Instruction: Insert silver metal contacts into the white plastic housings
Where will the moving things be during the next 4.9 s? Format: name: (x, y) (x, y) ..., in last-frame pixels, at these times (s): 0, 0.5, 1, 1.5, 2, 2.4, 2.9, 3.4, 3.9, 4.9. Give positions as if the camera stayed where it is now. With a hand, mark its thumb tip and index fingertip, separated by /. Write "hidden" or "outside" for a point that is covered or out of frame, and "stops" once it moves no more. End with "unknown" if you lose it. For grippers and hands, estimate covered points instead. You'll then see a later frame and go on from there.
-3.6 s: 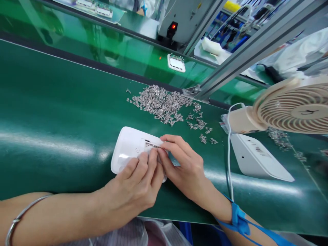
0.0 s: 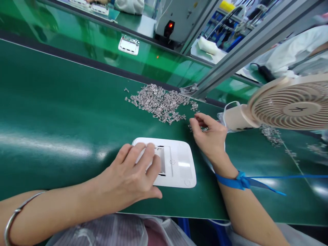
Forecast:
white plastic housing: (164, 163) (164, 155) (162, 153) (173, 148) (162, 149) (162, 149) (158, 145) stops
small silver metal contact: hidden (195, 121) (199, 123) (186, 135) (173, 141) (173, 140) (164, 152) hidden hidden hidden
left hand: (159, 188)/(154, 159) (160, 175)/(149, 152) (161, 177)/(146, 151) (150, 168)/(165, 160) (161, 194)/(164, 171) (155, 185)/(166, 170) (156, 181)/(165, 162) (154, 181)/(163, 160) (155, 181)/(163, 162) (154, 179)/(163, 160)
right hand: (193, 119)/(190, 117) (199, 120)/(193, 120) (201, 120)/(200, 123) (189, 134)/(189, 134) (176, 142)/(175, 146) (176, 141)/(172, 142) (169, 156)/(163, 150) (168, 153)/(165, 154) (175, 166)/(168, 161) (169, 164)/(163, 167)

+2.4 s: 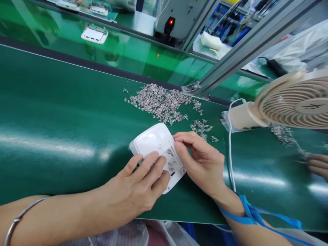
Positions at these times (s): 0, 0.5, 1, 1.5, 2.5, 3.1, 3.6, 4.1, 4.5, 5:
white plastic housing: (158, 155) (155, 151) (155, 150) (155, 150) (155, 151) (143, 146) (143, 146) (144, 145) (142, 149) (142, 148)
small silver metal contact: (174, 142) (165, 155) hidden hidden hidden (167, 158) (164, 173) (170, 154) (159, 148) (158, 146)
left hand: (155, 189)/(167, 173) (157, 185)/(166, 165) (154, 184)/(163, 163) (156, 185)/(163, 165) (154, 182)/(164, 163) (160, 177)/(156, 157) (153, 172)/(153, 169) (161, 183)/(157, 162) (162, 187)/(160, 161) (160, 182)/(161, 159)
right hand: (177, 144)/(173, 144) (170, 159)/(164, 153) (169, 156)/(166, 157) (176, 169)/(169, 163) (170, 168)/(164, 170) (172, 161)/(169, 163) (166, 174)/(164, 179) (174, 155)/(170, 161) (165, 150)/(160, 153) (163, 147)/(158, 150)

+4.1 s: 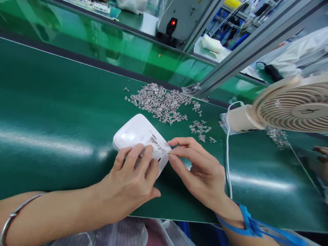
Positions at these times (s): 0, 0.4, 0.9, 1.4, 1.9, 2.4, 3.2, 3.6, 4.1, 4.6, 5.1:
small silver metal contact: (169, 153) (158, 147) (157, 145) hidden hidden hidden hidden hidden hidden hidden hidden
left hand: (159, 182)/(155, 160) (159, 185)/(159, 160) (159, 181)/(159, 158) (157, 177)/(159, 155) (154, 176)/(159, 156) (155, 179)/(159, 157) (156, 177)/(159, 155) stops
right hand: (172, 154)/(169, 160) (164, 149)/(159, 152) (162, 146)/(157, 149) (161, 146)/(157, 147) (160, 145)/(156, 148) (160, 146)/(156, 148) (161, 148)/(157, 149) (162, 154)/(154, 147) (162, 152)/(153, 146) (161, 149)/(156, 144) (160, 150)/(155, 144)

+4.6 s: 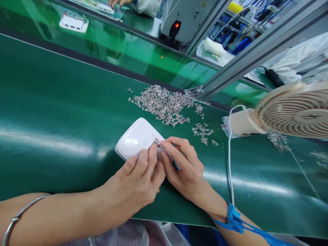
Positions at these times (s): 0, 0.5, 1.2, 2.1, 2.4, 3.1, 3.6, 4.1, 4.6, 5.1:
white plastic housing: (142, 147) (142, 147) (143, 147) (142, 147) (141, 147) (142, 148) (142, 148) (143, 146) (138, 145) (139, 137)
left hand: (157, 176)/(161, 158) (159, 177)/(161, 157) (157, 180)/(160, 157) (157, 179)/(160, 155) (157, 180)/(160, 156) (157, 179)/(158, 154) (156, 180)/(160, 156) (165, 175)/(157, 152) (150, 148)/(148, 147) (152, 139)/(151, 138)
right hand: (165, 151)/(160, 146) (164, 152)/(159, 146) (162, 144)/(161, 142) (163, 142)/(160, 141) (163, 143)/(161, 140) (170, 145)/(163, 142) (164, 150)/(160, 144) (163, 150)/(157, 144) (162, 152)/(155, 147) (162, 153)/(158, 147)

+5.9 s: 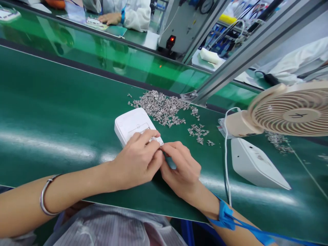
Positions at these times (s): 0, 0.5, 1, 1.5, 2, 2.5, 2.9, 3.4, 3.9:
white plastic housing: (138, 133) (139, 134) (138, 134) (139, 133) (144, 137) (147, 150) stops
small silver metal contact: (161, 149) (161, 151) (161, 153) (162, 150) (163, 147) (160, 144) (158, 144) (157, 143) hidden
left hand: (160, 149)/(160, 152) (160, 160)/(158, 151) (155, 154)/(157, 147) (150, 154)/(152, 155) (150, 142)/(148, 127) (160, 164)/(151, 141) (161, 167)/(153, 141) (163, 170)/(158, 144) (162, 168)/(156, 142)
right hand: (162, 151)/(157, 151) (163, 156)/(155, 154) (163, 155)/(157, 159) (162, 156)/(155, 156) (165, 150)/(162, 153) (166, 145)/(161, 146) (164, 147)/(160, 148) (161, 145)/(157, 148) (162, 144)/(158, 149)

